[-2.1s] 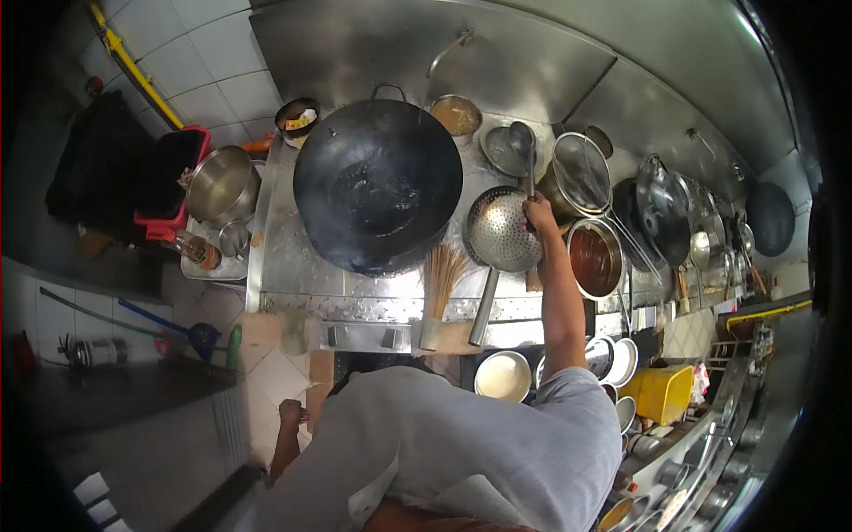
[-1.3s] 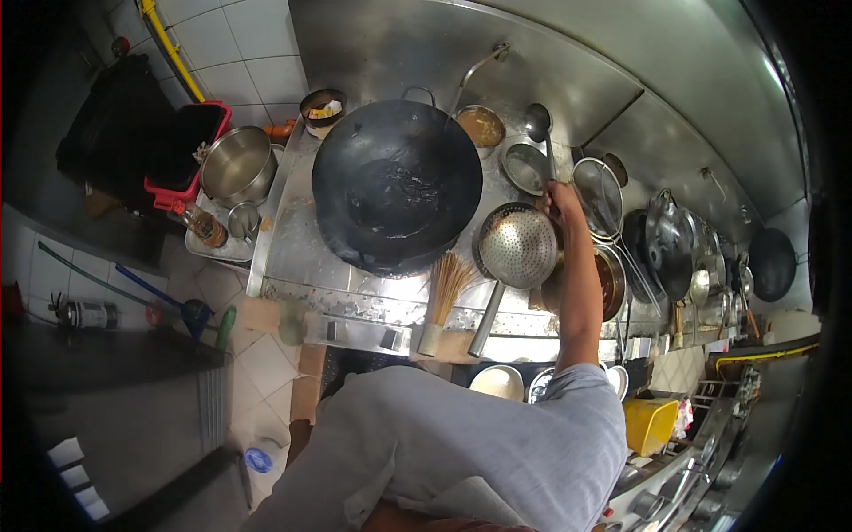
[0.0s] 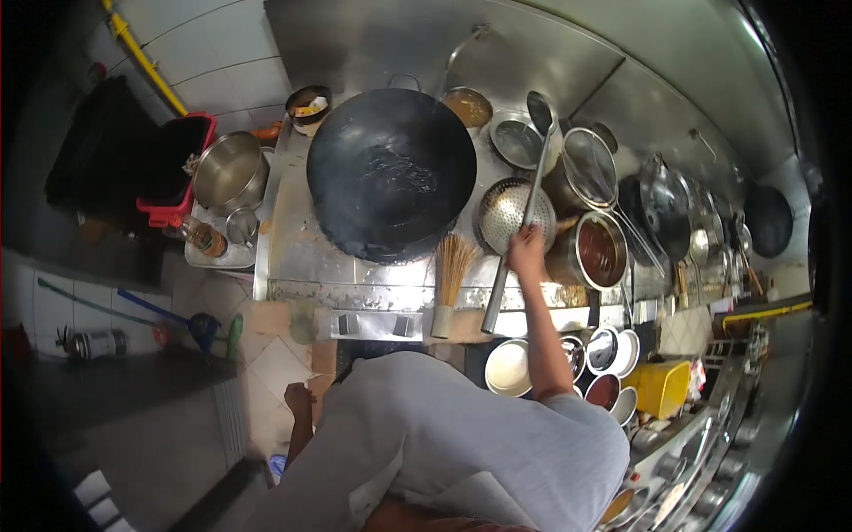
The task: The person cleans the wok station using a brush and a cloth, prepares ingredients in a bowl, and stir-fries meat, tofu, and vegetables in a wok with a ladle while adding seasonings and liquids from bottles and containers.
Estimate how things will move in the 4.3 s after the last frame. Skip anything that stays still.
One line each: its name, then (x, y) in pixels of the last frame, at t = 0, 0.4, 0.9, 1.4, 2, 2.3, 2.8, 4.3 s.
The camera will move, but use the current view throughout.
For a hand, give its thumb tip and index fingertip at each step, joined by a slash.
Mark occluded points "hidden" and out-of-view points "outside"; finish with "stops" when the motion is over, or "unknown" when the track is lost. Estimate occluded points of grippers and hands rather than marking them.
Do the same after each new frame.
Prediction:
long steel ladle: (543, 153) (504, 257) (495, 274) (499, 270) (499, 270) (499, 270) (503, 269) (529, 141)
swivel faucet spout: (457, 51) (457, 51) (457, 51) (461, 48) (518, 51) stops
left hand: (300, 383)/(303, 387) (279, 344)/(282, 349) (278, 386)/(281, 392) (301, 407)/(308, 410) (288, 411)/(292, 414) (316, 305)/(311, 295) (390, 258)/(383, 257) (300, 391)/(294, 388)
right hand: (515, 235)/(522, 232) (451, 343)/(468, 334) (449, 330)/(458, 325) (441, 56)/(454, 65) (543, 79)/(546, 80) (530, 144)/(538, 137) (452, 363)/(470, 362) (542, 162)/(547, 167)

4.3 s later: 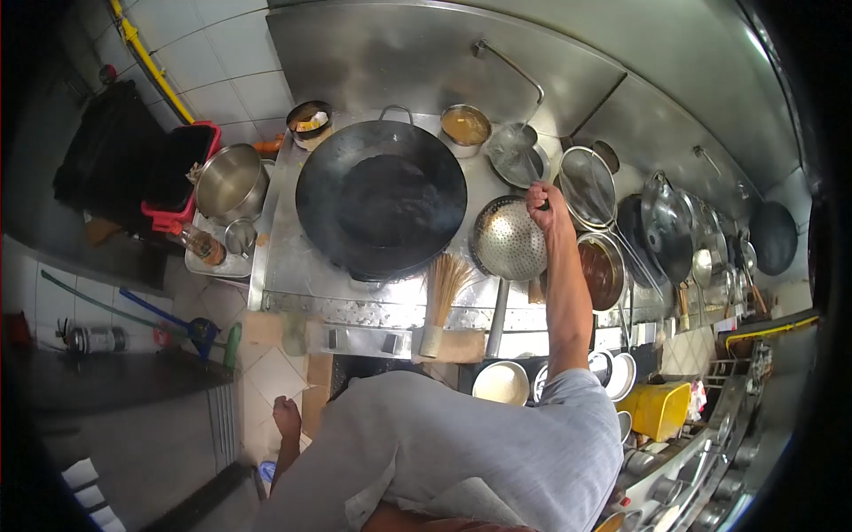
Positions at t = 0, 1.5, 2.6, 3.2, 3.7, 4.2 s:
long steel ladle: (527, 160) (543, 179) (477, 123) (469, 117) (528, 182) (525, 183)
left hand: (288, 400)/(284, 397) (308, 410)/(305, 410) (314, 421)/(312, 421) (320, 440)/(318, 438) (304, 422)/(305, 429) (315, 434)/(313, 436)
right hand: (536, 183)/(541, 187) (546, 224)/(545, 231) (494, 137)/(504, 140) (480, 183)/(483, 185) (526, 210)/(524, 215) (544, 198)/(550, 202)

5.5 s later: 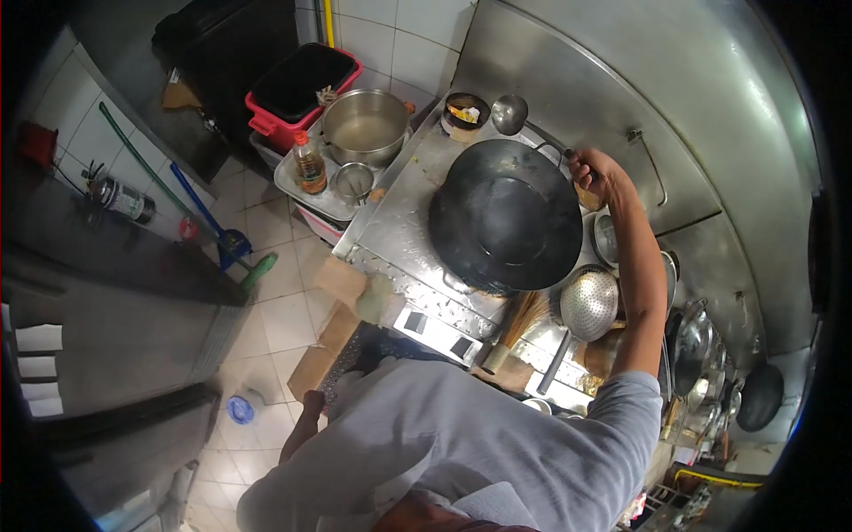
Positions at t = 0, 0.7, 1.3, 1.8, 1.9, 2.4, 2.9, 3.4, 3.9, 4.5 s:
long steel ladle: (534, 130) (598, 256) (557, 331) stops
bamboo wok brush: (518, 327) (518, 327) (518, 327) (470, 315) (438, 288) (398, 240) (385, 259) (391, 258) (517, 337) (490, 322)
grey-green cloth: (377, 298) (377, 298) (377, 297) (360, 303) stops
left hand: (322, 399)/(320, 400) (336, 303)/(329, 292) (381, 299)/(369, 286) (364, 317)/(350, 290) stops
right hand: (571, 158)/(578, 161) (547, 343)/(553, 345) (498, 377)/(513, 374) (477, 338)/(489, 324) (452, 316)/(456, 298) (401, 263)/(408, 250) (407, 273)/(409, 264) (416, 278)/(418, 275) (540, 350)/(540, 346) (505, 346)/(504, 339)

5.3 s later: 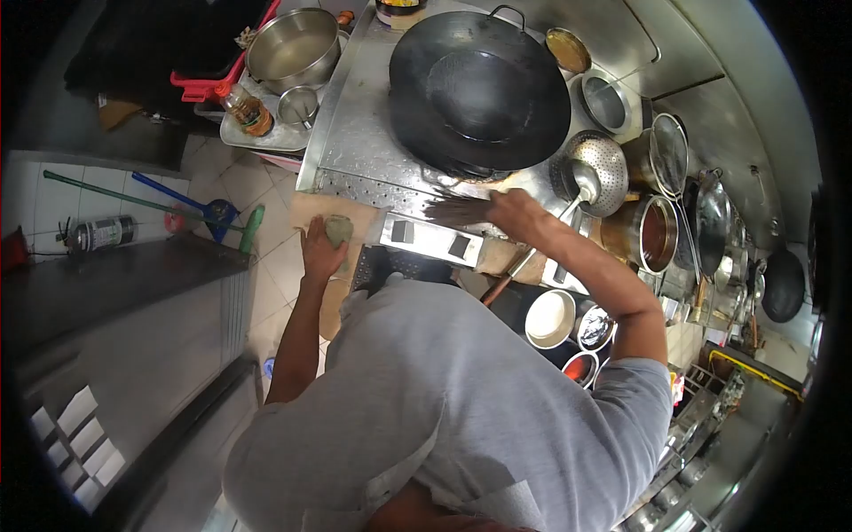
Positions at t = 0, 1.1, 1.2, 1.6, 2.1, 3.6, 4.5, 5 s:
long steel ladle: (568, 210) (568, 210) (568, 210) (563, 214) (582, 211) (525, 462) (428, 517) (499, 499)
large black wok: (479, 92) (479, 92) (479, 92) (480, 90) (487, 92) (503, 108) stops
bamboo wok brush: (465, 210) (527, 214) (520, 224) stops
grey-green cloth: (337, 229) (348, 212) (381, 203) (461, 174) (461, 176) hidden hidden hidden
steel bowl of tofu: hidden hidden hidden hidden hidden outside outside (478, 457)
left hand: (345, 243)/(320, 218) (350, 206)/(354, 199) (379, 186)/(393, 188) (465, 155)/(469, 160) (468, 158)/(470, 162) (485, 373)/(486, 369) (413, 512)/(416, 506) (475, 411)/(473, 409)
right hand: (503, 219)/(497, 217) (496, 249)/(521, 239) (498, 260)/(524, 251) (492, 284)/(499, 285) (522, 278)/(521, 284) (444, 447)/(430, 444) (370, 496)/(361, 489) (410, 484)/(405, 482)

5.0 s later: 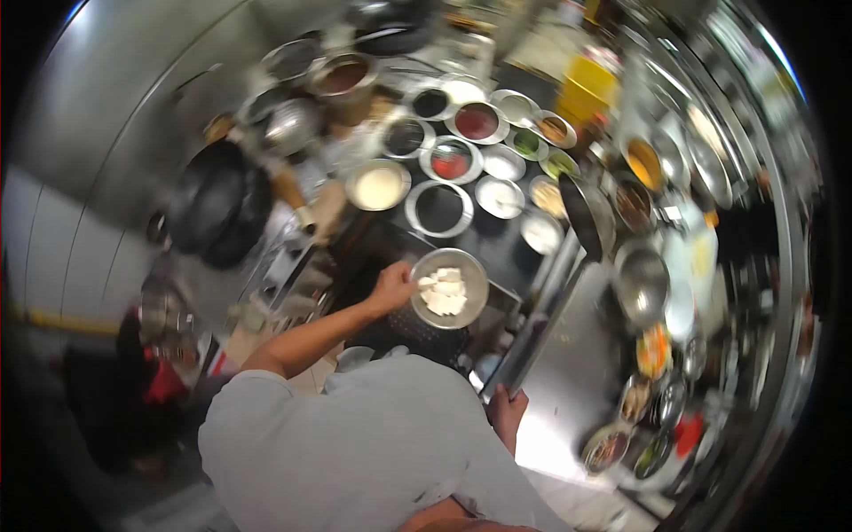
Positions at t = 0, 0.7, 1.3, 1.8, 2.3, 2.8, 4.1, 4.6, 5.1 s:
long steel ladle: (570, 277) (360, 130) (281, 132) (294, 144) (300, 154) stops
steel bowl of tofu: (447, 289) (283, 126) (291, 125) stops
steel bowl of meat and chopped vegetables: (606, 450) (606, 450) (606, 450) (606, 450) (606, 450) (606, 451) (577, 396) (604, 367) (521, 197)
beige clay pot: hidden hidden hidden hidden hidden (607, 435) (585, 373) (606, 358) (606, 358)
left hand: (413, 279)/(405, 280) (280, 148)/(278, 148) (266, 159)/(271, 159) (257, 269)/(263, 266) (331, 222)/(337, 225) (449, 237)/(452, 241) (494, 251)/(495, 256) (568, 280)/(567, 284) (494, 193)/(488, 191)
right hand: (498, 386)/(496, 392) (366, 254)/(375, 265) (303, 190)/(311, 185) (314, 194)/(322, 187) (450, 288)/(454, 289) (591, 470)/(583, 472) (562, 418)/(557, 425) (604, 395)/(601, 401) (563, 197)/(558, 205)

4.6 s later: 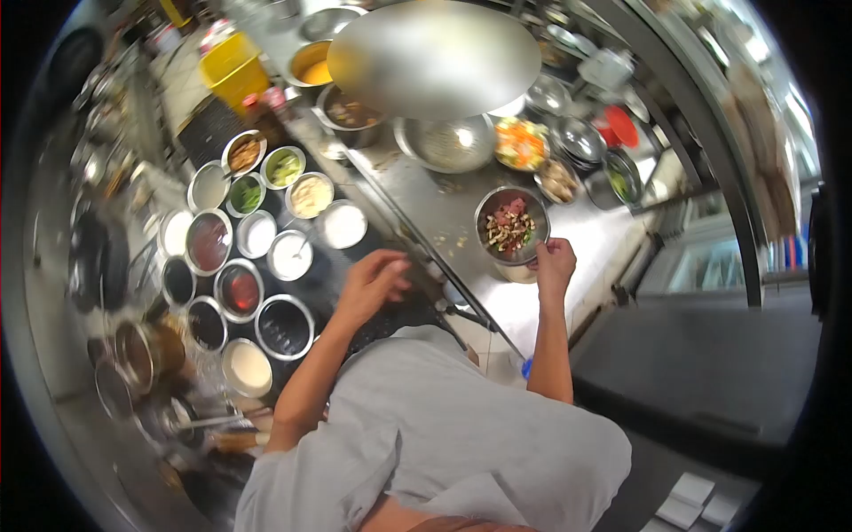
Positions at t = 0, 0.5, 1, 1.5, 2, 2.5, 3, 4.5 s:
steel bowl of meat and chopped vegetables: (511, 225) (252, 256) (229, 304) (220, 283) (213, 271) (205, 234) (201, 200) (333, 360)
small metal spoon: hidden hidden hidden (253, 156) (261, 155) (256, 152) (242, 176) hidden
left hand: (401, 263)/(405, 258) (281, 289)/(277, 296) (264, 342)/(264, 348) (253, 322)/(254, 329) (245, 309)/(245, 314) (232, 265)/(234, 269) (226, 224)/(226, 229) (311, 363)/(311, 368)
right hand: (541, 241)/(545, 245) (310, 209)/(317, 216) (227, 189)/(225, 176) (256, 146)/(258, 144) (268, 145)/(268, 147) (272, 140)/(272, 142) (264, 161)/(261, 161) (439, 300)/(431, 304)

